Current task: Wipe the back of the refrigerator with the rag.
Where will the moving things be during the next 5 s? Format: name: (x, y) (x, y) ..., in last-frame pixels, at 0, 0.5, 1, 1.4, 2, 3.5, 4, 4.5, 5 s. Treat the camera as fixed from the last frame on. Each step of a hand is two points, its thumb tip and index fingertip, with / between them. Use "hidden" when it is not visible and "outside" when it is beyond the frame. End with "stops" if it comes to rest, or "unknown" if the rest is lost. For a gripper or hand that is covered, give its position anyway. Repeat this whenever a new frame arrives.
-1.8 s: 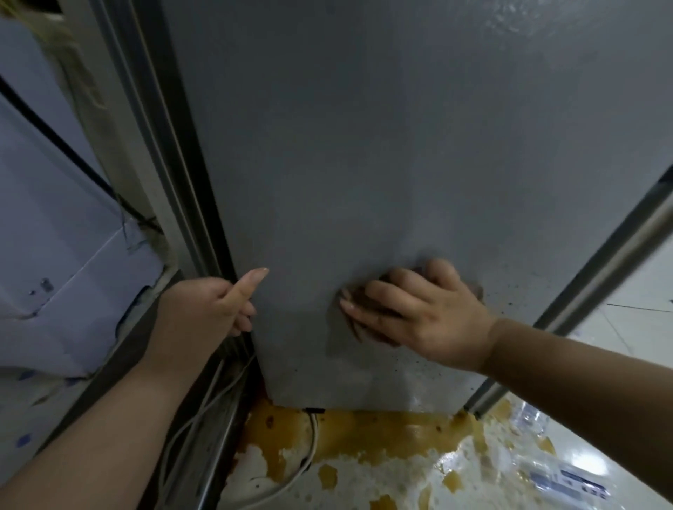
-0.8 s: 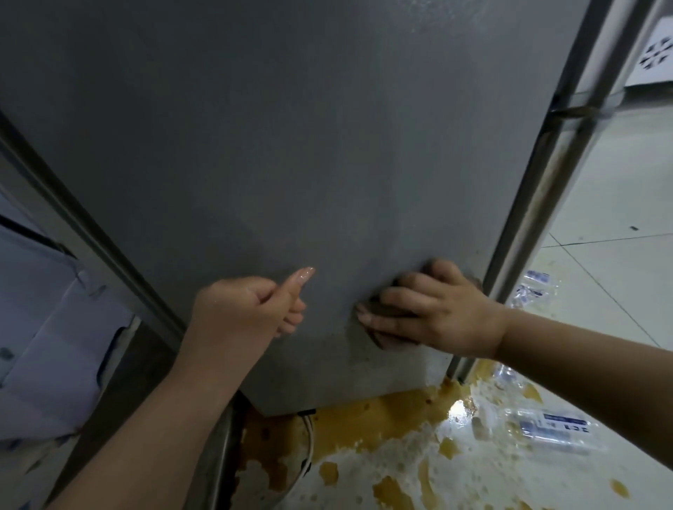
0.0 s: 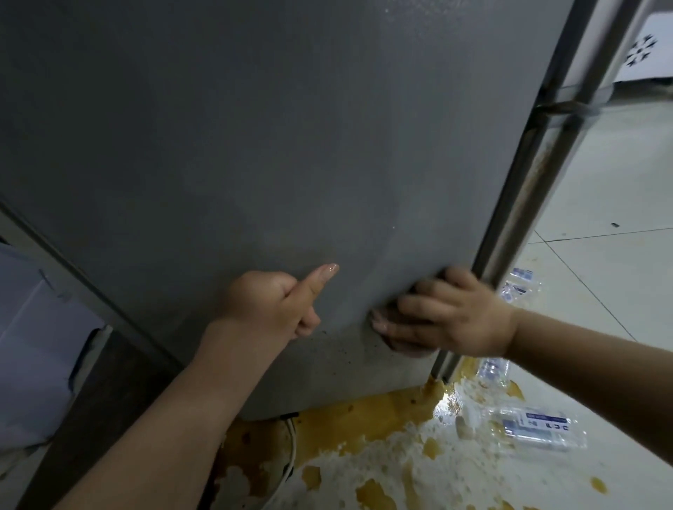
brown rag: (412, 326) (414, 287) (325, 312) (291, 331) outside (286, 485) (296, 451) (296, 452) (180, 323)
left hand: (335, 258)/(318, 319) (310, 248)/(305, 292) (235, 280)/(226, 328) (187, 323)/(189, 364) (185, 421)/(189, 429) (279, 433)/(283, 440) (270, 392)/(295, 416) (150, 354)/(173, 353) (107, 346)/(151, 339)
right hand: (397, 311)/(373, 310) (405, 275)/(385, 268) (313, 298)/(285, 288) (270, 331)/(250, 307) (229, 491)/(218, 481) (313, 433)/(288, 437) (273, 423)/(330, 380) (309, 397)/(302, 373) (180, 332)/(155, 331)

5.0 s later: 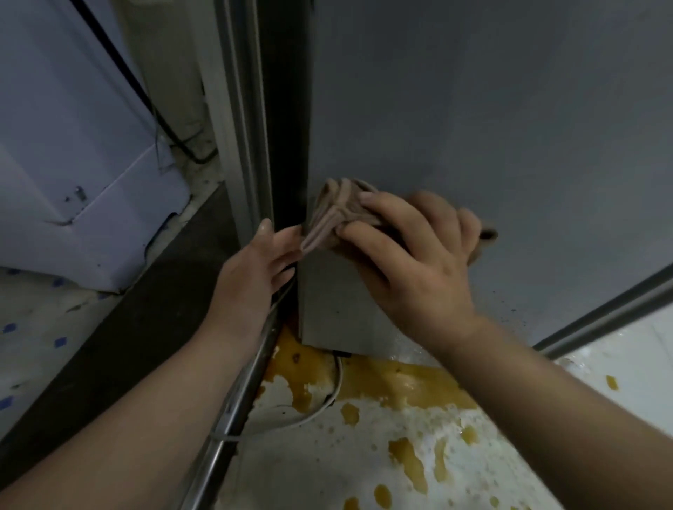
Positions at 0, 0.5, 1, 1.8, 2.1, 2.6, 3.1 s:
brown rag: (363, 219) (375, 268) (361, 306) (344, 303) (370, 322) (363, 308) (392, 261)
left hand: (268, 218)/(311, 226) (259, 277)/(291, 286) (251, 294)/(276, 294) (270, 304)/(282, 308) (256, 311)/(269, 316) (288, 294)/(290, 312) (316, 262)/(299, 264)
right hand: (350, 229)/(348, 216) (350, 278)/(334, 283) (321, 331)/(335, 335) (316, 336)/(327, 341) (357, 366)/(371, 363) (350, 350)/(364, 352) (373, 273)/(360, 280)

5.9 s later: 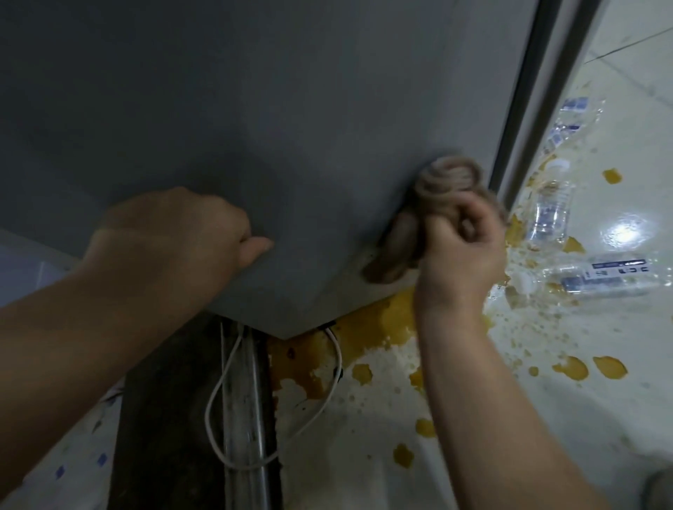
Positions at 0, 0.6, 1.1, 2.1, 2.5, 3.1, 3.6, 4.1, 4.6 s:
brown rag: (431, 210) (462, 193) (483, 187) (466, 208) (476, 191) (432, 252) (379, 266) (376, 289) (402, 276)
left hand: (276, 232)/(239, 247) (345, 180)/(321, 242) (350, 180)/(326, 235) (373, 257)/(414, 179) (409, 249)/(442, 172) (396, 244)/(426, 181) (389, 239)/(407, 177) (328, 277)/(353, 224) (310, 275)/(339, 222)
right hand: (424, 213)/(435, 190) (455, 179)/(464, 168) (466, 189)/(486, 168) (455, 196)/(469, 176) (472, 183)/(490, 169) (436, 242)/(449, 233) (371, 267)/(394, 257) (388, 276)/(397, 275) (409, 270)/(419, 271)

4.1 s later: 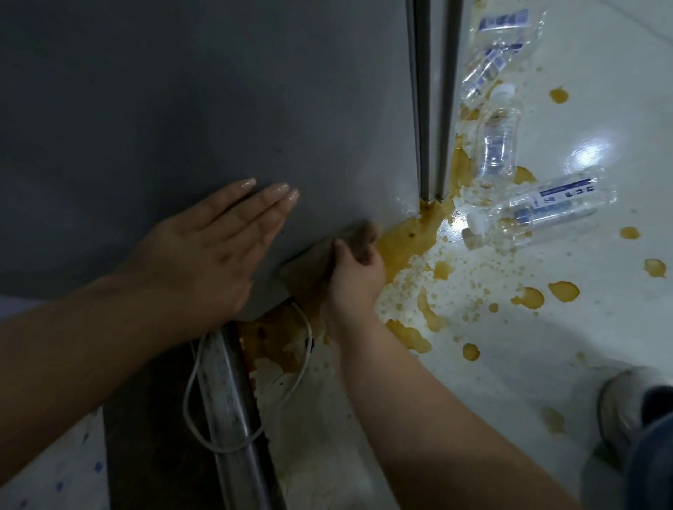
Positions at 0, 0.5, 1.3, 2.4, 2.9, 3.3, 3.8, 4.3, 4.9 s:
brown rag: (328, 256) (351, 237) (294, 142) (280, 313) (309, 246) (156, 155) hidden hidden hidden
left hand: (258, 254)/(275, 192) (240, 256)/(258, 192) (163, 291)/(143, 204) (241, 278)/(251, 204) (231, 272)/(247, 194) (140, 332)/(97, 213) unknown
right hand: (337, 240)/(348, 237) (356, 231)/(368, 229) (278, 140)/(292, 121) (291, 299)/(288, 294) (299, 251)/(309, 244) (165, 143)/(190, 144) unknown

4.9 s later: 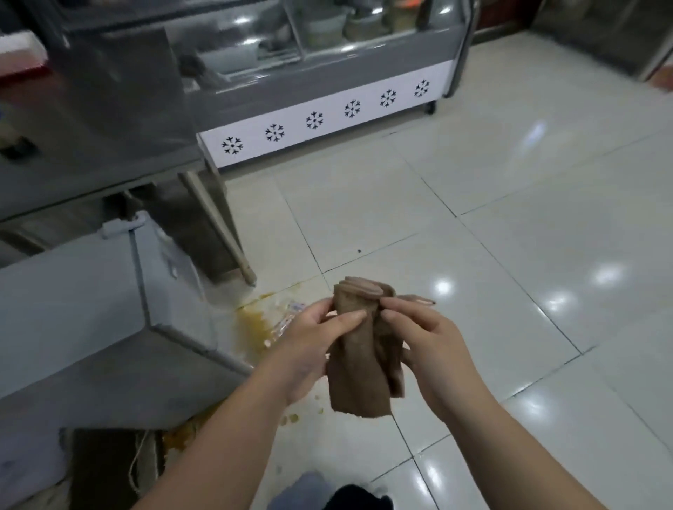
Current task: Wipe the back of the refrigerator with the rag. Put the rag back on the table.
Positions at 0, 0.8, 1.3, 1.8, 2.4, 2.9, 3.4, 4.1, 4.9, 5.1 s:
brown rag: (363, 347) (412, 87) (336, 59) (243, 64) (133, 89) (137, 123) (138, 125) (140, 117) stops
left hand: (364, 314)/(368, 302) (409, 57)/(407, 54) (317, 44)/(309, 47) (225, 56)/(206, 62) (125, 87)/(123, 87) (122, 127)/(127, 129) (119, 125)/(123, 145) (233, 94)/(231, 101) (308, 137)/(307, 140) (304, 157)/(304, 161)
right hand: (380, 310)/(373, 302) (423, 60)/(417, 70) (346, 42)/(329, 37) (248, 54)/(243, 46) (127, 81)/(128, 88) (117, 119)/(116, 114) (118, 107)/(114, 111) (220, 84)/(222, 81) (296, 123)/(299, 126) (289, 144)/(294, 143)

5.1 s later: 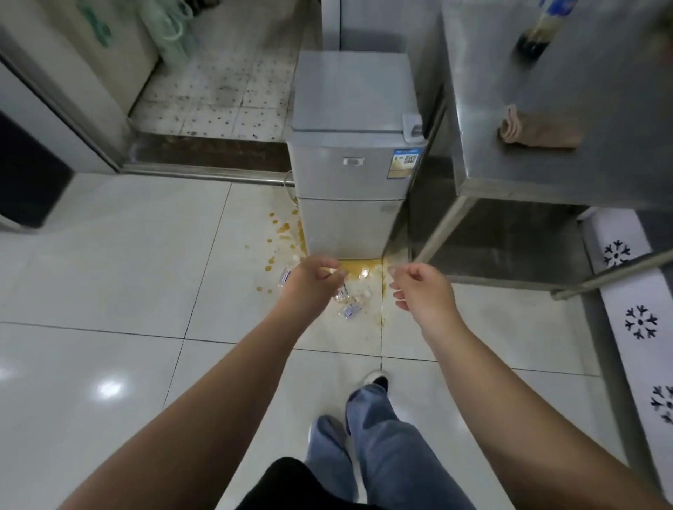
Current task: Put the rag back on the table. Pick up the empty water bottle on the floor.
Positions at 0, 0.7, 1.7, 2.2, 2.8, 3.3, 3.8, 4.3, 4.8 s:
empty clear water bottle: (348, 295) (348, 295) (348, 295) (344, 293) (339, 290) (307, 256) (335, 206) (566, 420) hidden
empty clear water bottle: (352, 309) (352, 309) (352, 309) (356, 294) (349, 294) (325, 258) (357, 215) outside hidden
left hand: (345, 268)/(342, 267) (341, 254)/(339, 255) unknown
right hand: (393, 267)/(392, 274) (358, 258)/(360, 260) (346, 302)/(356, 310) (351, 296)/(359, 295) (346, 297)/(349, 297) (321, 267)/(322, 264) (353, 207)/(354, 219) (631, 494)/(602, 472) unknown

